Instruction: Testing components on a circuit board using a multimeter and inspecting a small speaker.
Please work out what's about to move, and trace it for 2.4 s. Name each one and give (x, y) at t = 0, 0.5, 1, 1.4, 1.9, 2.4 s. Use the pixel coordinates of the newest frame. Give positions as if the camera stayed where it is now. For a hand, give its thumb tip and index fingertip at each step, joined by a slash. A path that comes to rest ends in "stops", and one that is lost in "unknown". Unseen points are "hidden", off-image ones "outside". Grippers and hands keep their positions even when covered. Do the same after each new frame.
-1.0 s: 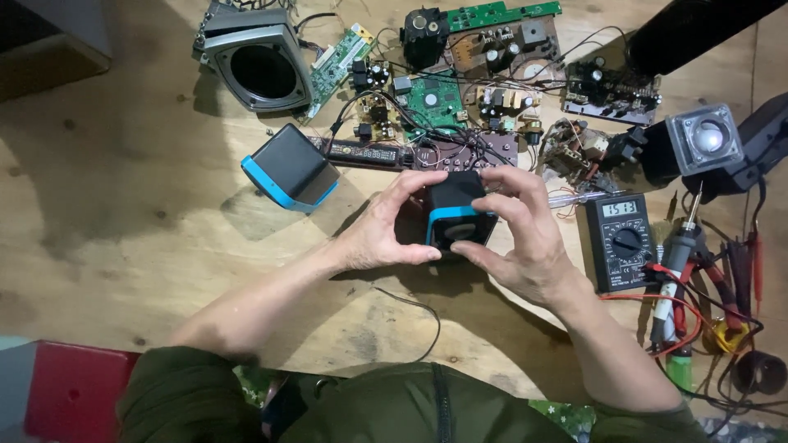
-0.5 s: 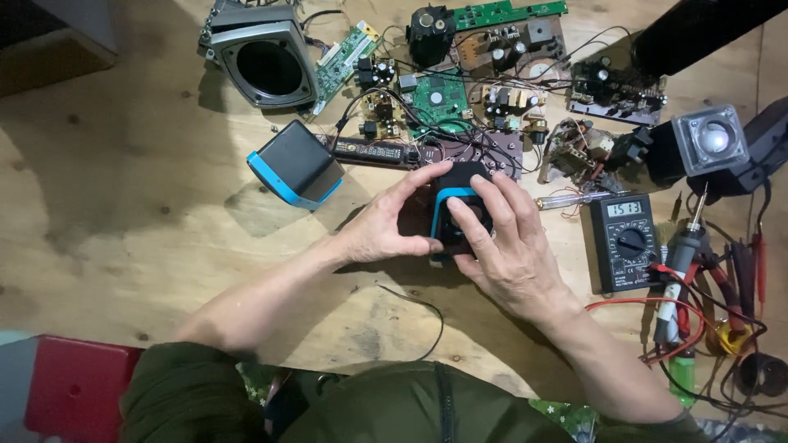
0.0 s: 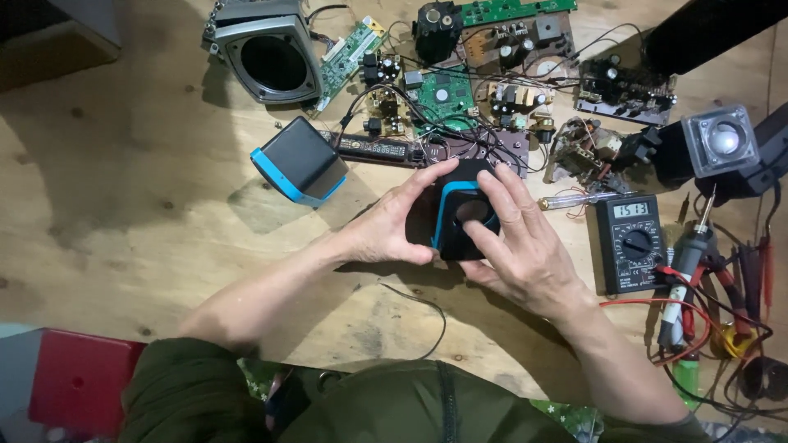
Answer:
small black and blue speaker: (465, 206) (469, 210) (470, 206) (471, 209) (471, 223) (464, 235)
black speaker faceplate: (469, 226) (486, 255) (519, 274) (507, 277) stops
left hand: (434, 255)/(454, 160) (438, 260)/(457, 166) (440, 249)/(454, 163) (439, 255)/(454, 166) (434, 263)/(462, 190) (406, 181)/(437, 164)
right hand: (453, 253)/(465, 221) (479, 299)/(485, 249) (507, 318)/(522, 278) (503, 282)/(511, 238) (475, 264)/(494, 176) (469, 265)/(484, 194)

